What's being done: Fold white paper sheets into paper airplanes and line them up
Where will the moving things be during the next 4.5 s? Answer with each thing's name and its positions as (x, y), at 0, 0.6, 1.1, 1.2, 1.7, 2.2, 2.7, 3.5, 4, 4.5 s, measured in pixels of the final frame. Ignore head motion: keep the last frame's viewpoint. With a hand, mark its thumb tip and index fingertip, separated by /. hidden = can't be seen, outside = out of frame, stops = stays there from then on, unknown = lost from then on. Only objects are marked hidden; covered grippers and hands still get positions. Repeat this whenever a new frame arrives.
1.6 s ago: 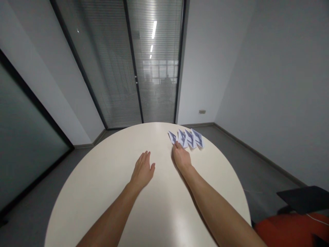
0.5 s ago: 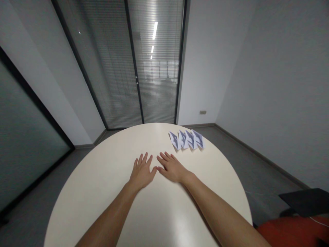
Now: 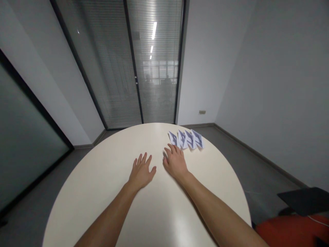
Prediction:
white paper airplane: (173, 139) (167, 142) (151, 152) (152, 151) (154, 152) (157, 151) (154, 154) (150, 148) (150, 153) (153, 151)
left hand: (154, 167)/(151, 156) (153, 166)/(150, 156) (144, 155)/(136, 145) (144, 154)/(138, 146) (144, 155)/(139, 147) (144, 154)/(145, 151) (140, 151)/(139, 152) (133, 150)/(132, 151) (131, 148)/(130, 149) (138, 149)/(138, 150)
right hand: (166, 157)/(165, 149) (172, 152)/(171, 147) (168, 153)/(163, 150) (168, 152)/(164, 151) (168, 146)/(166, 147) (173, 143)/(173, 144) (171, 149)/(167, 149) (171, 144)/(171, 145) (171, 146)/(171, 149) (169, 154)/(165, 149)

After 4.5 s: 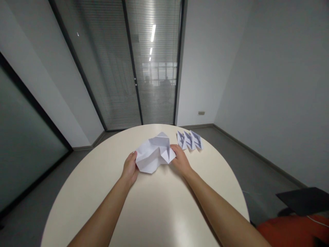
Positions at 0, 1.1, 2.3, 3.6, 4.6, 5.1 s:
white paper airplane: (154, 153) (147, 166) (153, 168) stops
white paper airplane: (181, 140) (181, 140) (177, 141) (151, 153) (159, 154) (154, 156)
left hand: (139, 151)/(139, 152) (122, 153)/(122, 154) (149, 165)/(147, 155) (142, 157)/(140, 147) (145, 156)/(145, 155) (140, 153)/(139, 153)
right hand: (169, 156)/(165, 150) (165, 164)/(164, 167) (182, 152)/(181, 147) (166, 156)/(167, 157) (175, 145)/(175, 147) (171, 156)/(167, 152)

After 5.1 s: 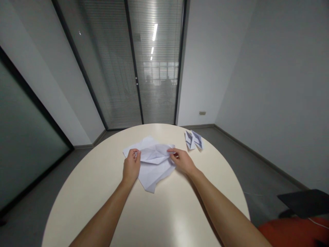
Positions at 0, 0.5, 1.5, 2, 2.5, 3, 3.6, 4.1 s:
white paper airplane: (155, 155) (154, 151) (151, 155) (152, 157) (154, 157) (155, 155) (153, 160) (153, 163)
left hand: (140, 152)/(139, 152) (138, 151)/(137, 152) (139, 152)/(138, 152) (131, 148)/(129, 149) (138, 151)/(136, 151) (135, 148)/(133, 149) (128, 152)/(122, 150) (134, 158)/(125, 147)
right hand: (171, 155)/(167, 152) (171, 147)/(171, 150) (171, 153)/(175, 144) (170, 150)/(171, 143) (168, 150)/(169, 146) (169, 150)/(169, 146) (171, 151)/(172, 146) (173, 156)/(172, 151)

